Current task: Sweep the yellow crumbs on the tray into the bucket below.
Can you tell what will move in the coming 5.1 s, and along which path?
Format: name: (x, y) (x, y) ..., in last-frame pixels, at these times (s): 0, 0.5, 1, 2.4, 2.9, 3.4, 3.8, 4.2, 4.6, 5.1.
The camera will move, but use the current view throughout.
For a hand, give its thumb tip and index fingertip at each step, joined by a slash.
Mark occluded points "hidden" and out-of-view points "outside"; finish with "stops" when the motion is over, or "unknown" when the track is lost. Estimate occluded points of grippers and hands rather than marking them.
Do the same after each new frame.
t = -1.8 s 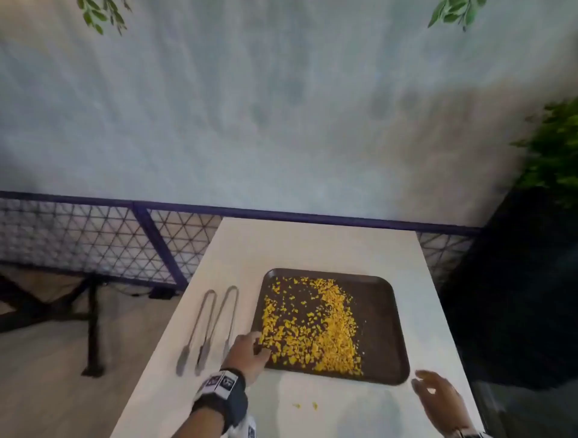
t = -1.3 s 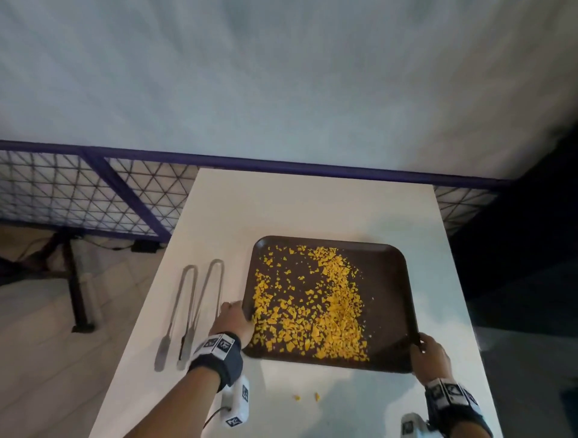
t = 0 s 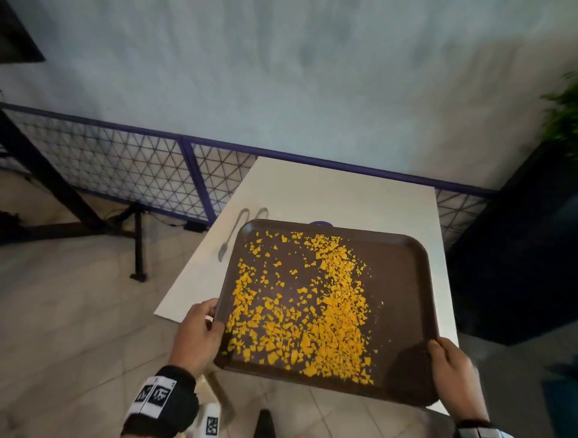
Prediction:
brown plastic tray: (327, 305) (232, 388) outside (253, 404) (259, 403) (254, 410) (252, 411) (248, 414) (248, 414) (252, 411)
yellow crumbs: (307, 312) (226, 390) outside (246, 399) (253, 408) (253, 416) (249, 420) (243, 419) (241, 420) (243, 424)
left hand: (223, 317)/(226, 304) (121, 402)/(128, 381) outside (194, 399)/(198, 394) (254, 398)/(255, 375) (274, 399)/(272, 372) (274, 401)/(275, 374) (260, 393)/(261, 367) (249, 388)/(245, 364) (258, 415)/(258, 387)
right hand: (431, 343)/(423, 354) (341, 407)/(334, 410) outside (306, 423)/(303, 430) (307, 428)/(304, 434) (305, 427)/(301, 433) (302, 427)/(299, 433) (297, 426)/(296, 431) (298, 427)/(297, 432) (302, 427)/(297, 434)

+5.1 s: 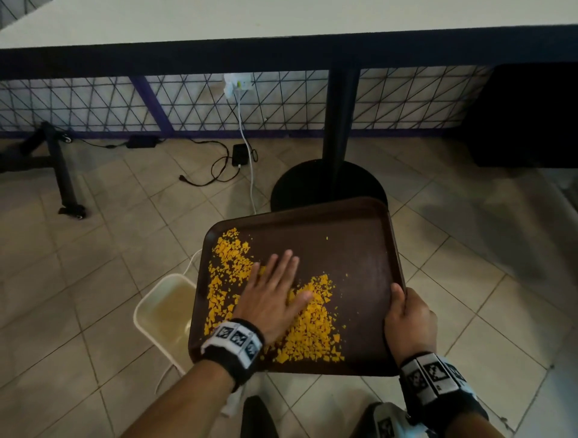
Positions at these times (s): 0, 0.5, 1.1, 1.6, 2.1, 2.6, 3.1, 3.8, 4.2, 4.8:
brown plastic tray: (298, 287) (294, 292) (295, 290) (302, 285) (300, 287) (298, 285) (304, 278) (302, 277) (282, 277) (284, 276)
yellow crumbs: (284, 323) (242, 308) (241, 309) (277, 324) (242, 304) (243, 310) (239, 281) (240, 280) (219, 295) (220, 282)
left hand: (310, 293)/(295, 258) (373, 278)/(355, 241) (358, 315)/(347, 275) (277, 312)/(262, 281) (324, 308)/(313, 274) (368, 357)/(361, 312) (295, 332)/(285, 293) (258, 358)/(260, 323) (321, 385)/(324, 343) (227, 360)/(232, 326)
right hand: (399, 285)/(392, 301) (391, 286)/(387, 295) (388, 284)/(384, 294) (398, 283)/(394, 298) (395, 284)/(391, 300) (390, 283)/(387, 293) (401, 281)/(395, 294) (397, 279)/(391, 292) (373, 277)/(369, 289) (374, 273)/(372, 284)

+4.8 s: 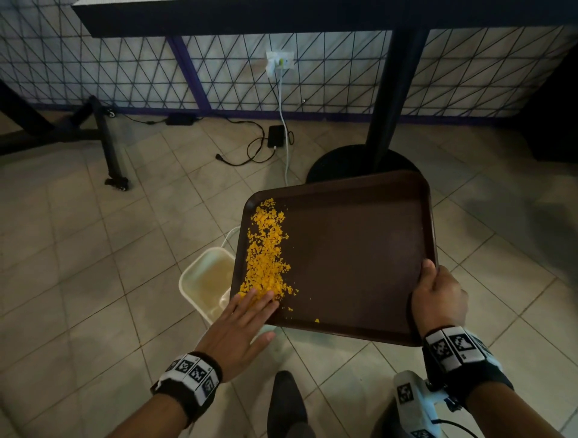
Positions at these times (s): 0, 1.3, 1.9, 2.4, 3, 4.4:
brown plastic tray: (332, 256) (330, 260) (331, 258) (324, 256) (322, 249) (326, 246)
yellow crumbs: (266, 257) (264, 291) (264, 291) (261, 298) (256, 298) (264, 290)
left hand: (273, 332)/(276, 301) (261, 243)/(248, 231) (261, 251)/(251, 241) (262, 251)/(245, 235) (257, 235)/(237, 224) (259, 280)/(244, 267)
right hand: (432, 260)/(425, 272) (421, 257)/(415, 275) (421, 258)/(416, 275) (411, 255)/(407, 273) (410, 253)/(407, 270) (412, 252)/(410, 269)

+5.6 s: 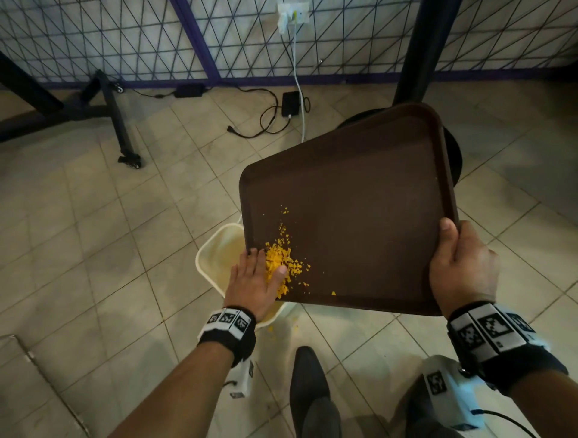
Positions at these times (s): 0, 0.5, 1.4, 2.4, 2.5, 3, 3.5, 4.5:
brown plastic tray: (345, 213) (344, 214) (338, 210) (344, 211) (343, 213) (349, 202) (349, 207) (352, 201)
yellow crumbs: (281, 262) (288, 258) (279, 273) (286, 282) (276, 291) (279, 280) (284, 282) (259, 277)
left hand: (283, 266)/(261, 249) (298, 264)/(276, 242) (286, 200)/(260, 183) (284, 258)/(267, 234) (279, 243)/(260, 224) (278, 259)/(259, 238) (281, 269)/(267, 256) (302, 294)/(281, 266)

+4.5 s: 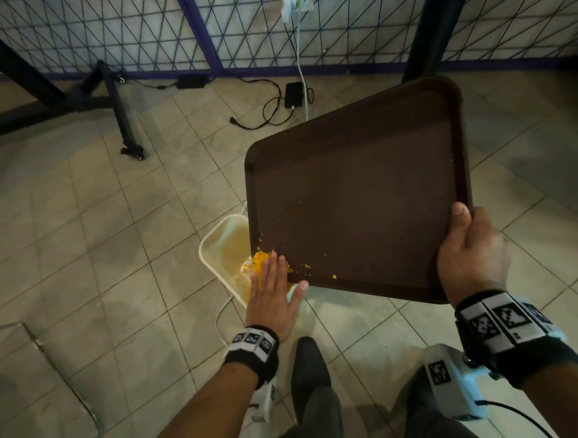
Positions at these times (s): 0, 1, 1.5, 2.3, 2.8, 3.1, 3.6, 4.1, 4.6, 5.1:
yellow crumbs: (262, 265) (273, 291) stops
left hand: (304, 284)/(283, 257) (275, 258)/(271, 242) (285, 277)/(276, 264) (305, 277)/(299, 256) (278, 279)/(270, 263) (293, 261)/(278, 237) (315, 230)/(293, 201) (286, 290)/(265, 269) (342, 294)/(325, 257) (265, 274)/(252, 249)
right hand: (464, 204)/(454, 222) (479, 200)/(468, 220) (467, 202)/(459, 223) (460, 202)/(453, 218) (473, 199)/(462, 216) (466, 199)/(456, 218) (449, 205)/(445, 223) (459, 204)/(451, 228) (458, 202)/(449, 223) (475, 200)/(464, 224)

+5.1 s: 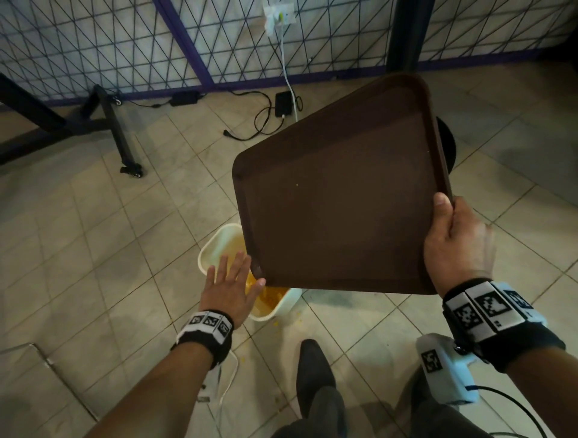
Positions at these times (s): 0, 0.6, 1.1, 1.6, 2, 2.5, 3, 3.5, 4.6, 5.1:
left hand: (260, 279)/(248, 256) (277, 295)/(264, 277) (292, 274)/(269, 253) (333, 295)/(316, 260) (285, 253)/(266, 229) (294, 264)/(268, 246) (280, 269)/(261, 249) (302, 300)/(300, 273) (299, 311)/(290, 280) (324, 287)/(306, 252)
right hand: (444, 195)/(438, 218) (442, 198)/(438, 222) (431, 196)/(427, 219) (439, 196)/(433, 216) (443, 196)/(438, 218) (437, 197)/(432, 218) (442, 197)/(436, 219) (437, 196)/(434, 217) (442, 194)/(440, 217) (437, 196)/(434, 218)

